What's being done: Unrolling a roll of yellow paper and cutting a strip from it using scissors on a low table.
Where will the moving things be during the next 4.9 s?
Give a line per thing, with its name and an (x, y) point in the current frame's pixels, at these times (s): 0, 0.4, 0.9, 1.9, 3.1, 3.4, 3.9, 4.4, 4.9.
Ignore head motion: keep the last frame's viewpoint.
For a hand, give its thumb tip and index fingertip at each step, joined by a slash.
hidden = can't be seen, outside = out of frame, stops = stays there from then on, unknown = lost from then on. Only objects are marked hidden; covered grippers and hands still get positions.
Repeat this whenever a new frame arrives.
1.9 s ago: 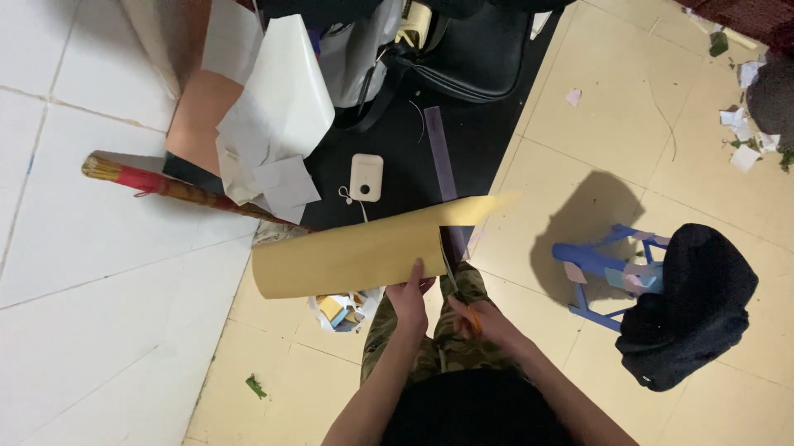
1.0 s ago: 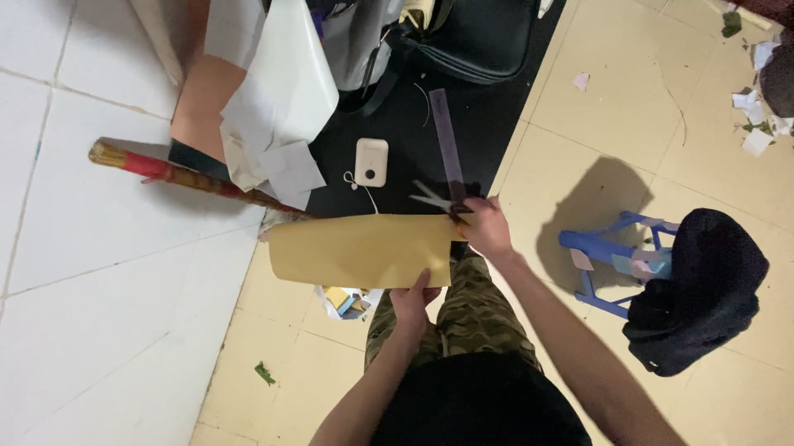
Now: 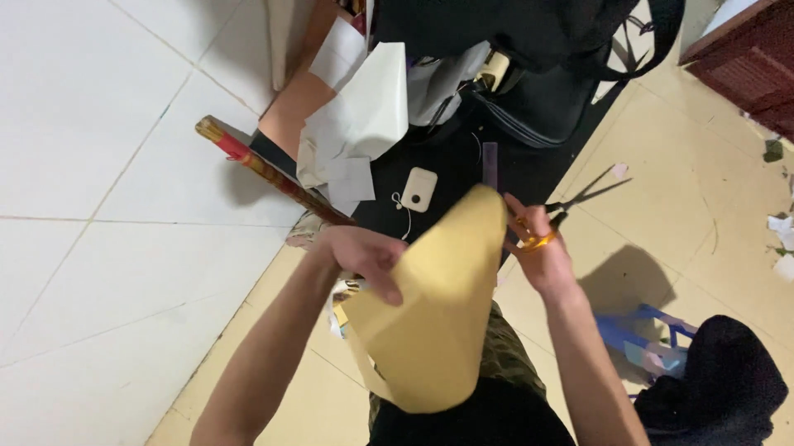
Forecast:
curled yellow paper sheet: (434, 304) (475, 284) (503, 234) (501, 229) (502, 218) (506, 218) stops
orange-handled scissors: (564, 207) (629, 219) (614, 195) (461, 321) (461, 308) stops
left hand: (398, 305)/(384, 301) (425, 272)/(427, 289) (417, 274)/(410, 273) (426, 261)/(421, 272) (433, 267)/(432, 272) (435, 264)/(434, 269) (438, 266)/(435, 273) (439, 266)/(435, 273) (433, 261)/(430, 276)
right hand: (531, 203)/(520, 214) (578, 229)/(594, 235) (599, 204)/(606, 207) (446, 319)/(466, 355) (446, 307)/(469, 340) (452, 310)/(474, 341) stops

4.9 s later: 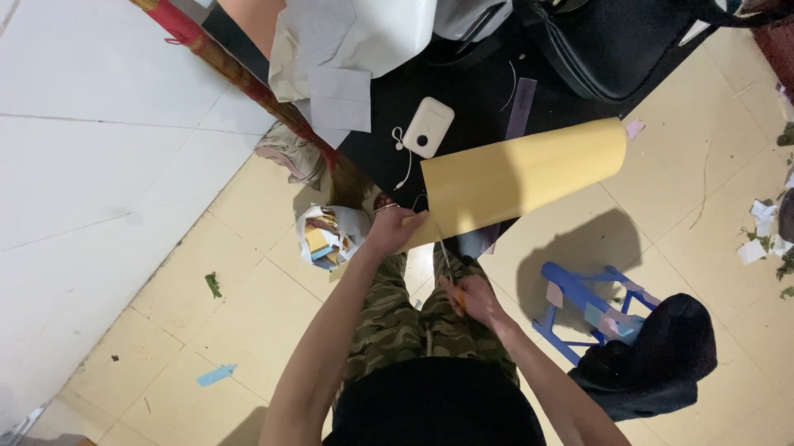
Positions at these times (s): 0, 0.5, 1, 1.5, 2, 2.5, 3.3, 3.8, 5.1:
orange-handled scissors: (450, 274) (450, 273) (452, 273) (454, 271) (454, 269) (454, 267) (454, 266) (453, 262) (447, 252)
left hand: (423, 216)/(417, 231) (423, 216)/(411, 225) (423, 228)/(417, 227) (422, 227)/(414, 228) (423, 229)/(416, 228) (423, 229)/(418, 228) (425, 229)/(420, 230) (428, 230)/(421, 232) (427, 235)/(419, 235)
right hand: (437, 276)/(455, 308) (441, 281)/(454, 310) (439, 277)/(460, 308) (444, 278)/(460, 306) (441, 273)/(459, 302) (439, 269)/(459, 300) (439, 270)/(456, 298) (433, 275)/(458, 293) (433, 257)/(453, 288)

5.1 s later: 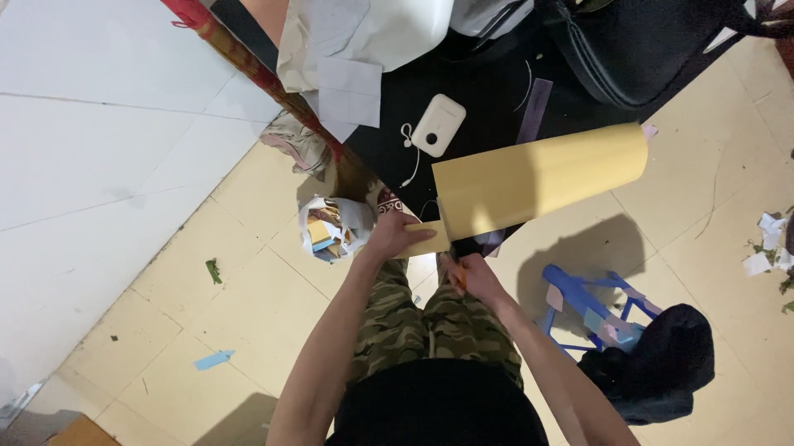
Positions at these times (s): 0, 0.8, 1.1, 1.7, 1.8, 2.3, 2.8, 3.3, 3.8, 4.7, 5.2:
orange-handled scissors: (452, 253) (449, 260) (474, 270) (554, 257) (549, 248) (563, 222) (520, 192) (476, 96) (437, 84) (410, 102) (441, 94)
yellow paper strip: (424, 238) (401, 226) (363, 195) (490, 268) (485, 271) (472, 173) (273, 72) (298, 74) (330, 77) (370, 94) (393, 84)
large white paper scraps: (367, 30) (367, 30) (367, 30) (367, 30) (367, 30) (367, 30) (367, 30) (367, 30) outside (365, 16) (373, 4)
left hand: (432, 235)/(423, 233) (397, 217)/(397, 211) (339, 190)/(356, 197) (468, 284)/(482, 231) (503, 315)/(500, 242) (451, 175)/(436, 146) (285, 94)/(276, 92) (309, 97)/(305, 107) (330, 109)/(332, 115) (380, 114)/(372, 103) (374, 96)/(396, 92)
right hand: (436, 257)/(455, 289) (410, 270)/(416, 267) (423, 283)/(433, 285) (494, 259)/(515, 263) (494, 253)/(509, 247) (531, 218)/(530, 198) (487, 196)/(478, 189) (442, 90)/(444, 104) (406, 56)/(425, 78) (376, 96)/(390, 92) (384, 97)/(419, 82)

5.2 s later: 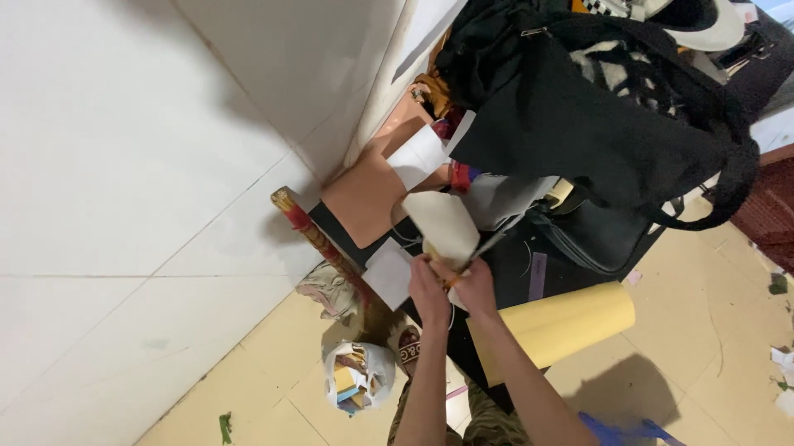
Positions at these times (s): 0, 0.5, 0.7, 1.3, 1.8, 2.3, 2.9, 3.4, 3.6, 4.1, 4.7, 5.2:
orange-handled scissors: (469, 260) (468, 272) (486, 286) (526, 300) (582, 300) (614, 309) (585, 315) (604, 332) (604, 340) (551, 366) (554, 344) (499, 380)
yellow paper strip: (433, 254) (444, 288) (436, 298) (442, 301) (475, 284) (601, 318) (519, 388) (519, 372) (509, 384) (483, 331) (440, 314) (413, 363)
large white paper scraps: (443, 225) (448, 239) (455, 254) (489, 261) (526, 262) (555, 289) (564, 280) (554, 296) (548, 305) (448, 262) (469, 266) (469, 321)
small white paper square: (388, 273) (390, 268) (392, 267) (389, 259) (390, 270) (492, 298) (484, 294) (511, 323) (509, 329) (455, 290) hidden hidden
left hand: (420, 262)/(434, 259) (383, 270)/(357, 279) (381, 276)/(376, 283) (393, 266)/(373, 265) (386, 269)/(379, 275) (495, 287)/(494, 276) (472, 283)/(462, 287) (522, 306)/(491, 281) (511, 302)/(497, 292) (442, 274)/(433, 259) (460, 310)/(452, 299) (426, 336)/(442, 313)
right hand: (430, 264)/(450, 251) (449, 267)/(459, 264) (458, 278)/(468, 280) (484, 282)/(503, 272) (536, 275)/(541, 275) (570, 298)/(573, 296) (573, 296)/(583, 307) (524, 313)/(547, 297) (525, 318)/(546, 307) (514, 353)/(504, 324) (502, 329)/(505, 315) (456, 367)/(463, 341)

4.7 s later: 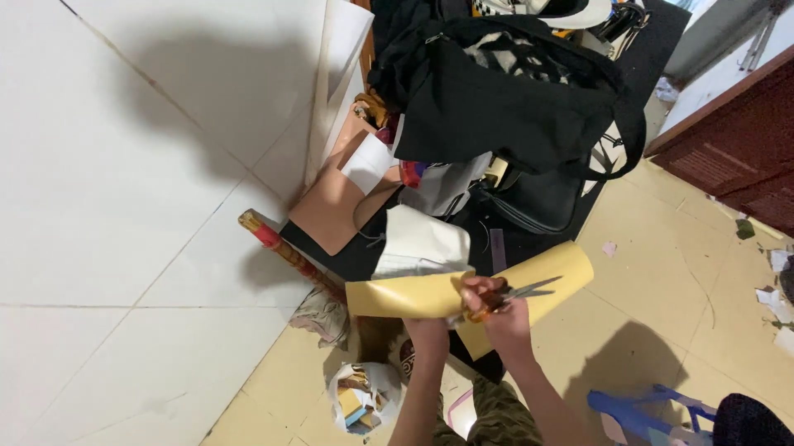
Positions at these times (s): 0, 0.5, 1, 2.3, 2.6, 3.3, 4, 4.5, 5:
orange-handled scissors: (504, 295) (457, 333) (420, 318) (456, 245) stops
yellow paper strip: (407, 296) (386, 343) (352, 321) hidden (338, 369) (335, 355) (366, 336) (414, 274) (415, 300)
large white paper scraps: (422, 245) (412, 280) (382, 269) hidden (385, 335) (375, 316) (429, 320) (437, 342) (433, 356)
L-shaped white paper piece: (367, 162) (367, 162) (367, 162) (377, 172) (377, 189) (380, 200) (321, 190) stops
left hand: (431, 294)/(423, 286) (391, 314)/(406, 292) (383, 312)/(370, 320) unknown
right hand: (464, 298)/(466, 285) (429, 341)/(429, 313) (413, 325)/(411, 304) (384, 178)/(399, 182) (390, 187)/(393, 193) (392, 194)/(393, 178) (454, 346)/(443, 336) (419, 379)/(422, 324) (438, 373)/(430, 347)

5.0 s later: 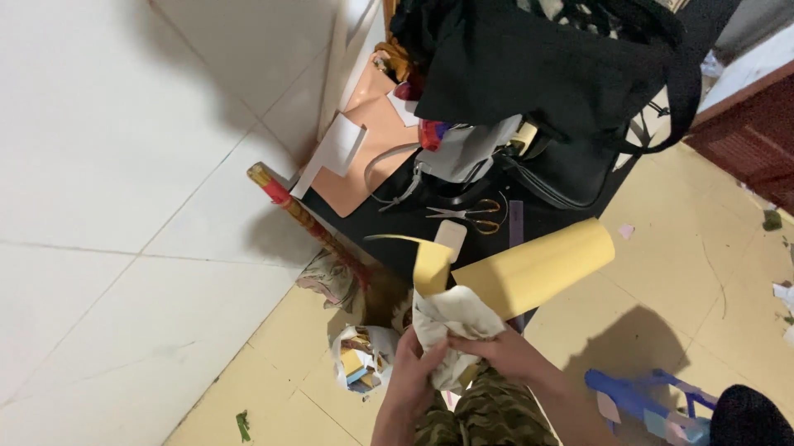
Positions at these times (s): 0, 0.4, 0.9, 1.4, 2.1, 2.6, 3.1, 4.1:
yellow paper strip: (431, 266) (427, 267) (441, 347) (453, 416) (370, 353) hidden hidden hidden
large white paper scraps: (454, 322) (412, 355) (471, 435) outside (354, 356) (380, 359) (359, 359) (359, 359)
left hand: (444, 341)/(443, 317) (418, 359)/(358, 345) (448, 408)/(448, 403) outside (352, 364)/(345, 364) (361, 379)/(356, 384) (353, 391)/(365, 405) (475, 300)/(469, 307)
right hand: (450, 340)/(442, 314) (452, 398)/(423, 360) (489, 411)/(469, 391) outside/(456, 443) (370, 359)/(371, 350) (387, 376)/(384, 370) unknown

